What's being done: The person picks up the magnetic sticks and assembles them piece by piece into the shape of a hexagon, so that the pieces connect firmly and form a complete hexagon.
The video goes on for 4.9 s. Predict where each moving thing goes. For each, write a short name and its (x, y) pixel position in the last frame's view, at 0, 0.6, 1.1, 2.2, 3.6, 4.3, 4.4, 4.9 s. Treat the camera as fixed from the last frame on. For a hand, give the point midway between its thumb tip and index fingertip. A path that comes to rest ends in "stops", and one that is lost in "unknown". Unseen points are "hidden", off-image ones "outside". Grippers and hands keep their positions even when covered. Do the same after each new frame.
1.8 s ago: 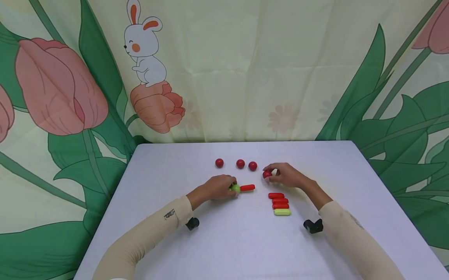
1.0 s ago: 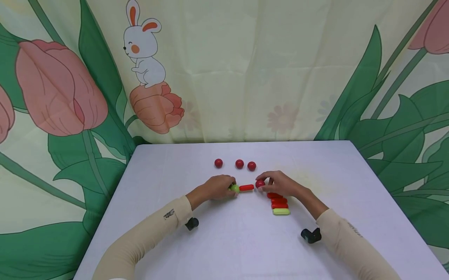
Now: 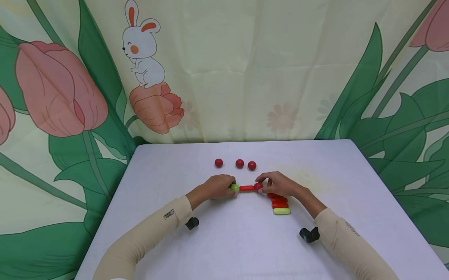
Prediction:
chain of magnetic sticks and balls: (239, 188) (239, 188) (240, 187) hidden (219, 197) (216, 198) stops
red magnetic ball: (258, 187) (258, 186) (258, 185) (258, 187) (250, 187) (246, 187) stops
red magnetic stick: (274, 196) (274, 196) (274, 196) (275, 195) (267, 184) (262, 182) (261, 182) (257, 183)
left hand: (238, 192) (238, 192) (243, 189) (258, 191) (250, 190) (246, 190) stops
right hand: (259, 188) (260, 188) (260, 187) (279, 194) (271, 187) (266, 184) (265, 184) (261, 185)

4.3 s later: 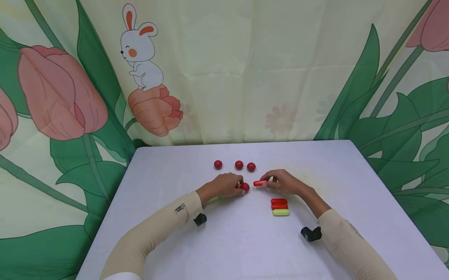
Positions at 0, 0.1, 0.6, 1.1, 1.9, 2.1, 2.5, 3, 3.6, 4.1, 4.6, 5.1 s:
red magnetic ball: (251, 167) (251, 167) (251, 167) (251, 167) (251, 167) (251, 167) (251, 167) (250, 166) (251, 168) (259, 170) (266, 172) (270, 179)
right hand: (265, 185) (264, 185) (259, 186) (259, 186) (257, 188) (257, 188) (257, 172) (252, 166) (253, 170) (260, 173) (268, 175) (272, 181)

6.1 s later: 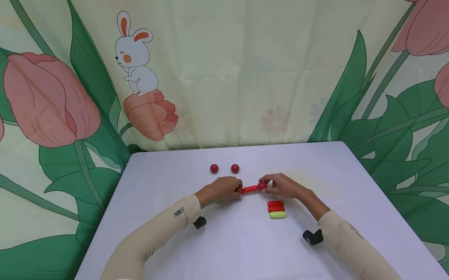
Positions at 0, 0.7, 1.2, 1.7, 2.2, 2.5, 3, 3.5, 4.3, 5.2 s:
red magnetic ball: (262, 185) (262, 187) (261, 186) (254, 189) (254, 191) (253, 192) (252, 192) (253, 192) (251, 190) (249, 188)
red magnetic stick: (275, 204) (275, 204) (275, 204) (275, 204) (275, 204) (275, 204) (275, 204) (277, 201) (270, 194) (259, 185)
left hand: (243, 195) (243, 195) (245, 194) (251, 192) (252, 195) (253, 195) (252, 196) (252, 195) (252, 194) (250, 192)
right hand: (263, 188) (263, 190) (262, 190) (257, 189) (258, 188) (264, 191) (274, 196) (283, 202) (274, 195) (264, 186)

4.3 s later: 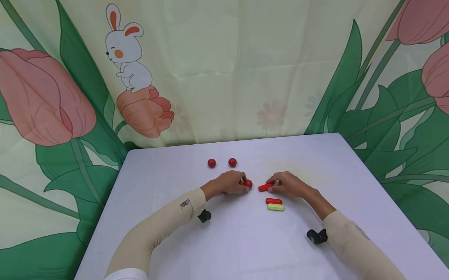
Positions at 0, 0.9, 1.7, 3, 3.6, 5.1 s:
red magnetic ball: (232, 162) (232, 162) (232, 162) (232, 162) (232, 163) (264, 177)
red magnetic stick: (266, 187) (256, 178) (254, 179) (251, 182) stops
right hand: (271, 188) (261, 179) (258, 181) (235, 160) (234, 165) (265, 178)

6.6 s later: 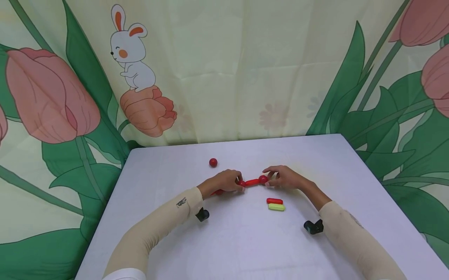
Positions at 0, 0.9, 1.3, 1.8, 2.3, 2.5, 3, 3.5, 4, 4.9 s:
chain of magnetic sticks and balls: (217, 193) (228, 189) (239, 188) (240, 189) (234, 191) (231, 192) (229, 191) (228, 193) stops
red magnetic ball: (263, 180) (263, 180) (264, 180) (263, 182) (258, 182) (258, 182) (255, 181) (253, 182) (251, 182) (249, 183)
red magnetic stick: (274, 201) (274, 200) (273, 198) (275, 193) (271, 184) (269, 181) (265, 180) (262, 180) (260, 181) (258, 182)
left hand: (245, 188) (257, 183) (266, 182) (265, 184) (260, 185) (259, 186) (256, 185) (258, 186) (255, 186) (252, 187)
right hand: (267, 179) (279, 201) (278, 201) (279, 196) (276, 186) (274, 183) (271, 180) (267, 181) (266, 182) (263, 184)

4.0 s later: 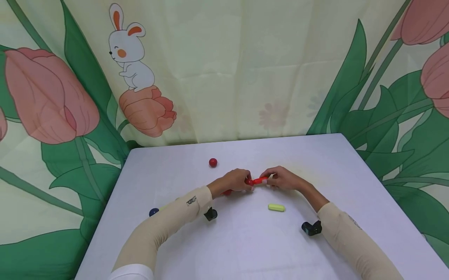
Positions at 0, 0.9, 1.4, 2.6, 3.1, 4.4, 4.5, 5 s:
chain of magnetic sticks and balls: (227, 193) (225, 192) (170, 201) (162, 204) (158, 204) stops
red magnetic ball: (250, 182) (248, 183) (242, 183) (235, 185) (231, 185) stops
red magnetic stick: (260, 180) (257, 182) (252, 183) (244, 186) (240, 185) stops
left hand: (254, 186) (251, 187) (247, 187) (238, 189) (234, 188) stops
right hand: (265, 181) (262, 184) (258, 184) (249, 188) (245, 188) (214, 162) (214, 162) (222, 163)

